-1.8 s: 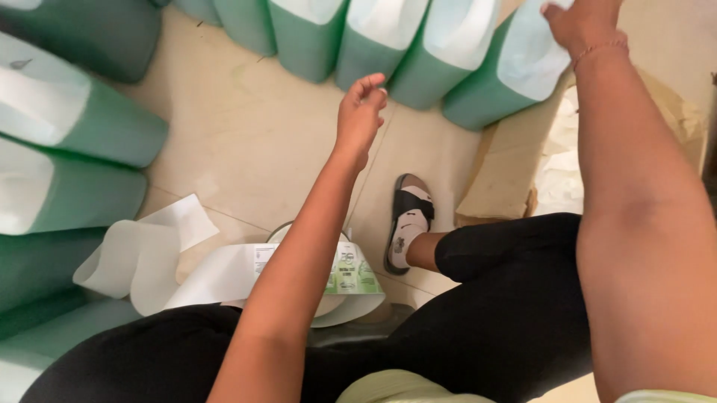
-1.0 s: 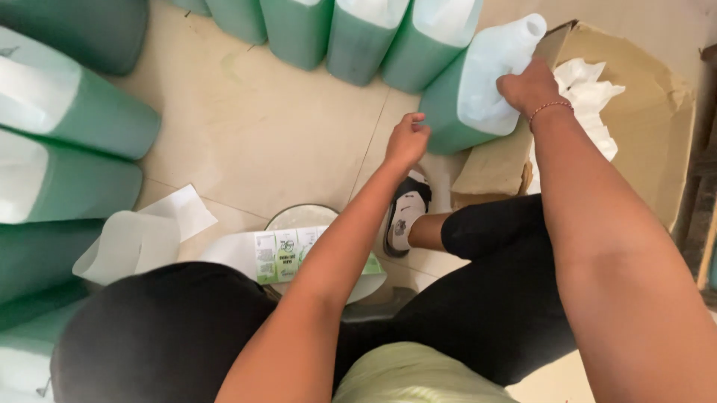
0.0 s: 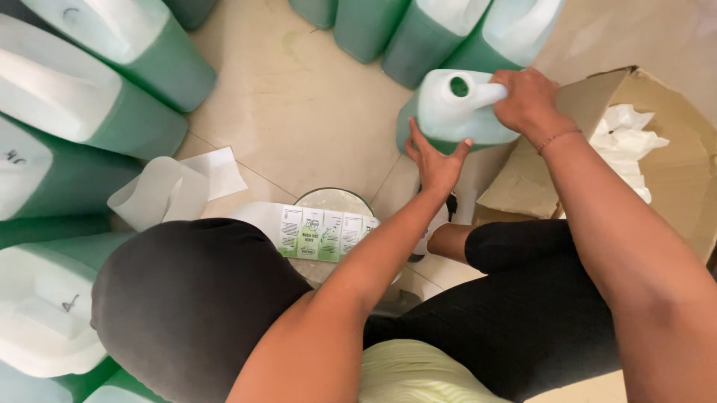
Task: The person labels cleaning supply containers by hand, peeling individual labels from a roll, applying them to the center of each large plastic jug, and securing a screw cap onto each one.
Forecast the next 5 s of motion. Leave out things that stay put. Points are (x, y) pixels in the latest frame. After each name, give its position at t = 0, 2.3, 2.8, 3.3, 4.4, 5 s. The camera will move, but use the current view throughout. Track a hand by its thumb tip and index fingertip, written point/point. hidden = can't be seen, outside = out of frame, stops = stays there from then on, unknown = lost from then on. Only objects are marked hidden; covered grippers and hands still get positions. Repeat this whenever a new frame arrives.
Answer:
plastic jug of green liquid: (457, 114) (268, 72) stops
label roll with trailing backing strip: (325, 233) (278, 207) (293, 206) (276, 214) stops
green and white product label: (311, 234) (260, 179) (284, 148) (225, 115) (209, 108) (202, 110)
right hand: (504, 99)/(489, 90) (212, 47)/(227, 41) unknown

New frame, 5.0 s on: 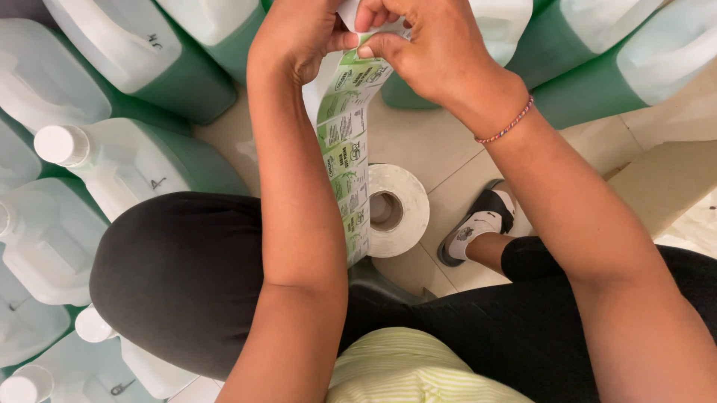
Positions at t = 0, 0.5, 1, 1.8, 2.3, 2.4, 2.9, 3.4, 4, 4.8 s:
label roll with trailing backing strip: (364, 193) (363, 193) (362, 193) (369, 216) (383, 222) stops
green and white product label: (358, 74) (355, 73) (358, 77) (492, 76) (466, 113) (462, 116) (442, 111) (444, 101) (444, 97) (447, 94)
left hand: outside/(352, 3) outside outside (268, 97)/(220, 82) (432, 123)/(435, 78) (429, 127)/(428, 98) (409, 105)/(401, 106) (410, 95)/(399, 100) (408, 93)/(397, 97) (406, 89)/(392, 99)
right hand: (366, 50)/(371, 34) (367, 47)/(369, 39) (368, 50)/(374, 42) (515, 57)/(518, 48) (512, 91)/(511, 84) (509, 93)/(506, 86) (482, 105)/(476, 94) (478, 98)/(472, 87) stops

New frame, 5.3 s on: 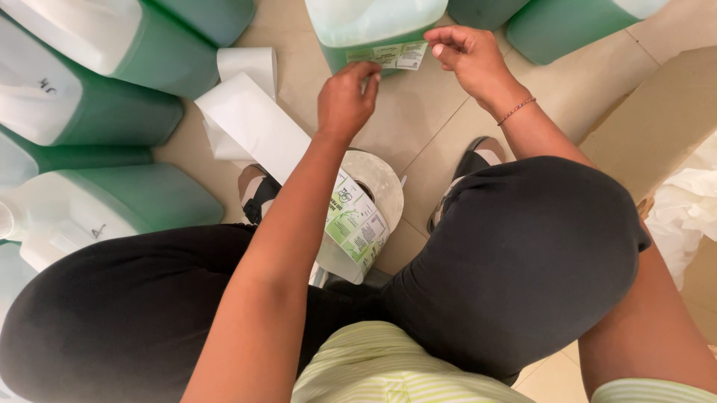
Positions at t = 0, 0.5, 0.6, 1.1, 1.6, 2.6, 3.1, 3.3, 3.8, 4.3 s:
label roll with trailing backing strip: (358, 208) (358, 208) (358, 208) (358, 208) (358, 208) (350, 207) (349, 202) (346, 196) (357, 199) (343, 256)
green and white product label: (388, 56) (372, 56) (371, 55) (378, 73) (383, 78) (391, 51) stops
left hand: (376, 77)/(378, 70) (386, 79)/(398, 57) (384, 83)/(399, 59) (353, 97)/(368, 86) (330, 96)/(338, 92) (325, 172)/(322, 151) (329, 148)/(329, 135) (357, 135)/(362, 122) (364, 145)/(366, 143) (448, 160)/(442, 154)
right hand: (435, 48)/(425, 37) (439, 47)/(434, 37) (439, 50)/(435, 46) (405, 80)/(384, 79) (425, 88)/(404, 88) unknown

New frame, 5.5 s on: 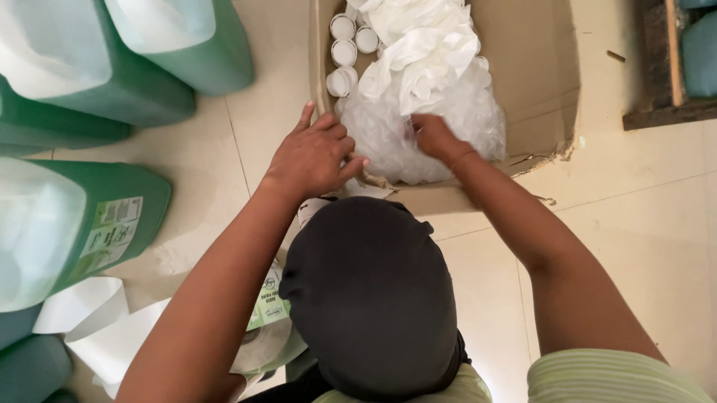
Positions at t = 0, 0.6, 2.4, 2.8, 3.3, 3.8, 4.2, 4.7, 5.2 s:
plastic jug of green liquid: (67, 229) (67, 229) (67, 229) (67, 229) (67, 229) (67, 229) (67, 229) (67, 229) outside
small translucent inner plug: hidden (351, 117) outside outside outside outside outside hidden hidden
left hand: (363, 161)/(342, 159) (358, 128)/(343, 112) outside outside outside outside outside outside outside
right hand: (408, 132)/(406, 128) (359, 117)/(357, 108) outside outside outside outside outside outside outside

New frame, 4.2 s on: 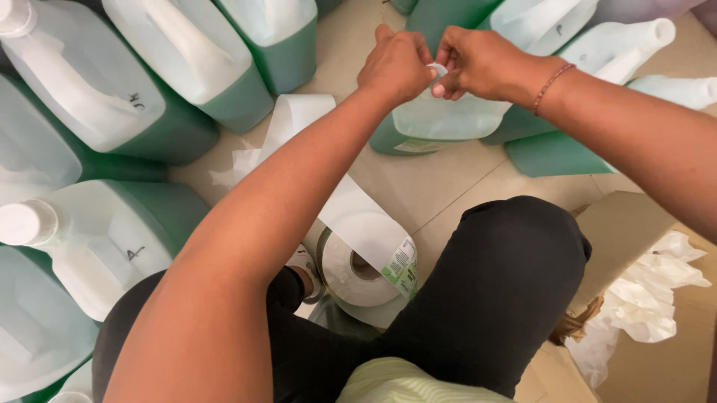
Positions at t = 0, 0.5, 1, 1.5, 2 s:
plastic jug of green liquid: (439, 112) (439, 112) (427, 120) (424, 126) (427, 126)
white screw cap: hidden (432, 37) (428, 74) stops
left hand: (431, 76)/(421, 66) (427, 26)/(433, 35) (418, 109)/(422, 50) (433, 121)/(423, 53) (431, 117)/(421, 52)
right hand: (434, 91)/(445, 67) (431, 80)/(437, 9) (434, 92)/(415, 56) (435, 96)/(432, 63) (440, 90)/(420, 64)

